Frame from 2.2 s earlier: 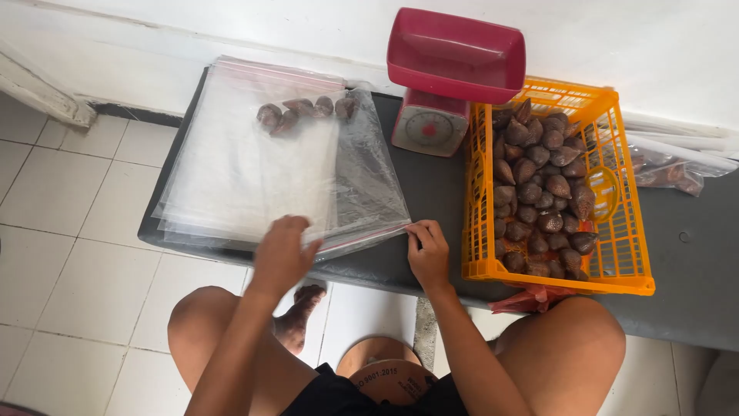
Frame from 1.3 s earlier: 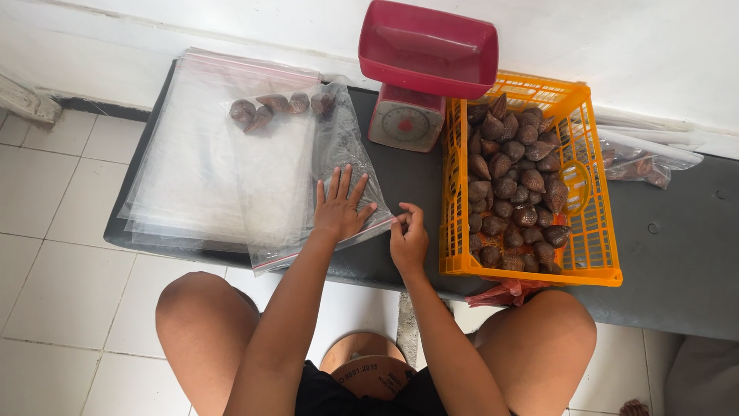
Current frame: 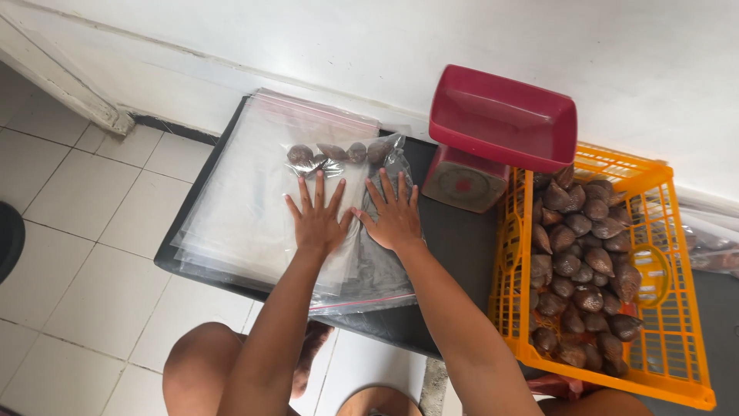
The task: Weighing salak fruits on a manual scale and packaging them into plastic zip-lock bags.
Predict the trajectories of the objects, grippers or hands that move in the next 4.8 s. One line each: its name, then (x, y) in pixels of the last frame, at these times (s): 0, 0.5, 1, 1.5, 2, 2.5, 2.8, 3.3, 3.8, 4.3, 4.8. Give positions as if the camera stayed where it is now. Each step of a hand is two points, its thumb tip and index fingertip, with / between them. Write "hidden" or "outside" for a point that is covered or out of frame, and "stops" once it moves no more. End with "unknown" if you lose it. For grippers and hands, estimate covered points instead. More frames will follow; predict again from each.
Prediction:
left hand: (354, 208)/(343, 183) (355, 210)/(343, 184) (340, 201)/(330, 180) (352, 233)/(333, 210) (353, 290)/(330, 255) (309, 313)/(315, 294) (308, 308)/(315, 300) (287, 305)/(295, 295) (340, 309)/(347, 301) (324, 294)/(323, 286) (341, 305)/(350, 291)
right hand: (357, 211)/(368, 182) (361, 213)/(372, 182) (360, 196)/(369, 173) (354, 232)/(359, 207) (376, 293)/(377, 260) (416, 310)/(413, 292) (406, 310)/(402, 302) (406, 306)/(404, 302) (412, 294)/(408, 295) (410, 284)/(414, 282) (406, 295)/(397, 293)

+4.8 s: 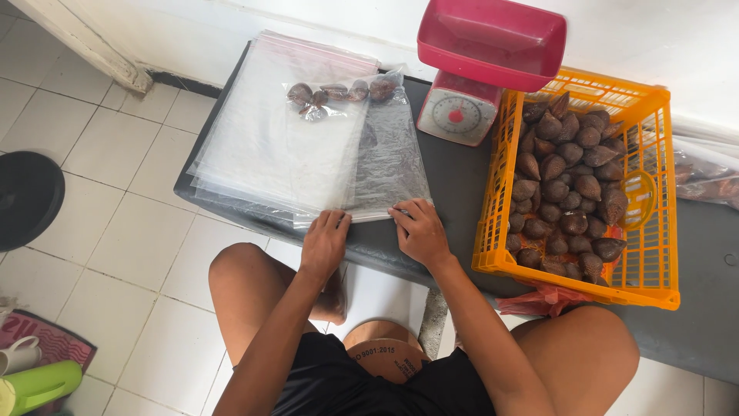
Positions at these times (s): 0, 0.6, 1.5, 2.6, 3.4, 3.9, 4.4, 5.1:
left hand: (340, 230)/(348, 218) (313, 219)/(320, 214) (334, 221)/(342, 212) (319, 212)/(322, 206) (306, 205)/(312, 200) (301, 201)/(307, 197) (295, 195)/(299, 190) (287, 195)/(292, 190)
right hand: (397, 217)/(389, 215) (405, 206)/(401, 208) (403, 210)/(393, 205) (410, 198)/(397, 194) (412, 192)/(403, 188) (413, 196)/(404, 191) (417, 189)/(412, 187) (420, 190)/(412, 186)

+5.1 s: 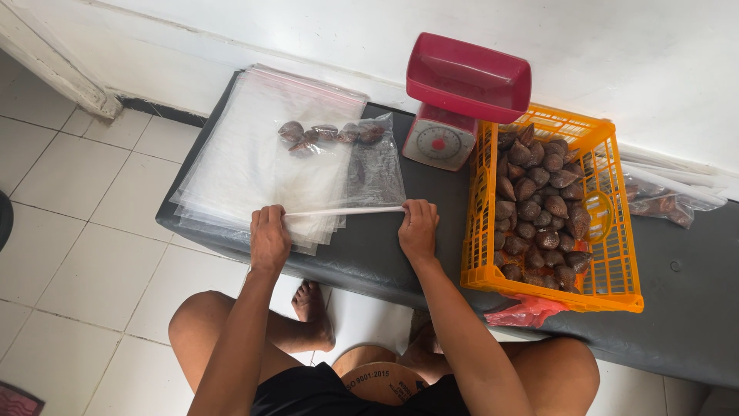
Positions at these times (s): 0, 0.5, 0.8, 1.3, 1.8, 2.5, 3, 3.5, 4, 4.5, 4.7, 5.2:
left hand: (279, 219)/(284, 214) (294, 219)/(295, 217) (323, 217)/(328, 214) (329, 210)/(330, 208) (330, 217)/(332, 211) (328, 211)/(329, 204) (326, 213)/(327, 208) stops
right hand: (410, 211)/(402, 208) (405, 211)/(400, 212) (405, 213)/(400, 213) (380, 220)/(367, 207) (371, 212)/(366, 209) (372, 205)/(369, 204) (381, 206)/(374, 207) stops

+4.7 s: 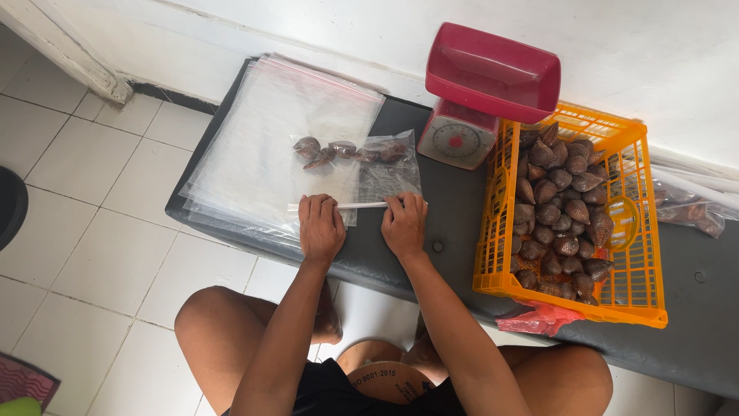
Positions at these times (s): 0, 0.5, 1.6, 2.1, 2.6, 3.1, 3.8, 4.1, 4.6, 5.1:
clear zip-lock bag of salak fruits: (356, 171) (355, 170) (354, 170) (356, 177) (356, 176) (354, 178) (369, 187) (373, 212) (385, 229) (507, 256)
left hand: (335, 207)/(336, 205) (335, 207)/(335, 204) (335, 208)/(334, 198) (337, 207)/(335, 204) (337, 206)/(336, 200) (335, 193)/(336, 191) (337, 182)/(342, 179) (342, 202)/(342, 199) (355, 230)/(356, 222) (472, 248)/(466, 224)
right hand: (393, 206)/(386, 203) (394, 206)/(388, 203) (396, 203)/(387, 199) (397, 203)/(390, 202) (395, 202)/(388, 200) (390, 201)/(387, 195) (408, 185)/(405, 180) (397, 218)/(403, 209) (419, 231)/(423, 229) (609, 277)/(603, 267)

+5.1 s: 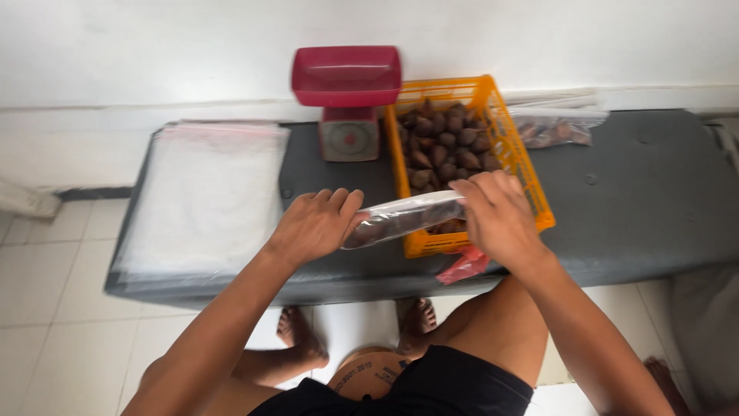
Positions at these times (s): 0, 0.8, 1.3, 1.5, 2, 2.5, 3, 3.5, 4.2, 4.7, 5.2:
clear zip-lock bag of salak fruits: (404, 216) (629, 169) (569, 141) (556, 146) (561, 134) (559, 137) (564, 132) (558, 138) stops
left hand: (359, 216)/(352, 200) (565, 169)/(565, 168) (541, 130)/(543, 128) (531, 144)/(529, 142) (530, 144)/(522, 124) (521, 132)/(515, 120) (511, 133)/(532, 120) (410, 150)/(420, 154) (280, 179)/(284, 180) (310, 194)/(320, 185) (323, 218)/(323, 212)
right hand: (462, 197)/(457, 191) (721, 146)/(706, 141) (621, 141)/(615, 138) (596, 140)/(592, 135) (551, 148)/(609, 128) (523, 160)/(581, 145) (519, 179)/(549, 167) (516, 210)/(533, 186) (557, 130)/(544, 148) (437, 145)/(434, 146) (436, 151)/(436, 147)

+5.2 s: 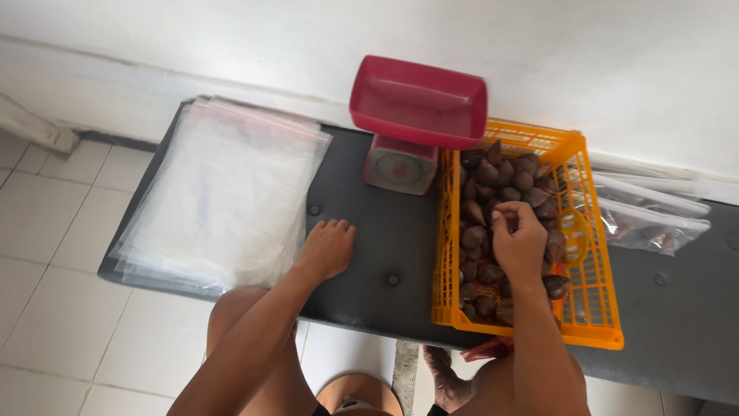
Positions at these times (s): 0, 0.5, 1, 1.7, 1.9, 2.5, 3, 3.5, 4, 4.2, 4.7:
brown salak fruit with white spot: (526, 250) (526, 250) (526, 250) (526, 250) (526, 250) (526, 250) (526, 250) (525, 260) (529, 247) (530, 236) (515, 232)
left hand: (347, 245)/(348, 237) (305, 227)/(283, 212) (241, 227)/(245, 228) (255, 229)/(278, 213) (294, 247)/(310, 230) (468, 249)/(490, 251) (490, 230)/(493, 220) (488, 232)/(486, 230) (489, 233)/(487, 230) (499, 247)/(504, 210) (506, 248)/(500, 217)
right hand: (499, 215)/(500, 210) (497, 217)/(497, 215) (499, 216)/(499, 217) (587, 229)/(577, 222) (589, 229)/(583, 222) (584, 226)/(583, 221) (542, 238)/(548, 226) (534, 255)/(527, 253) (542, 247)/(539, 243) (540, 241)/(540, 235) (527, 235)/(529, 226)

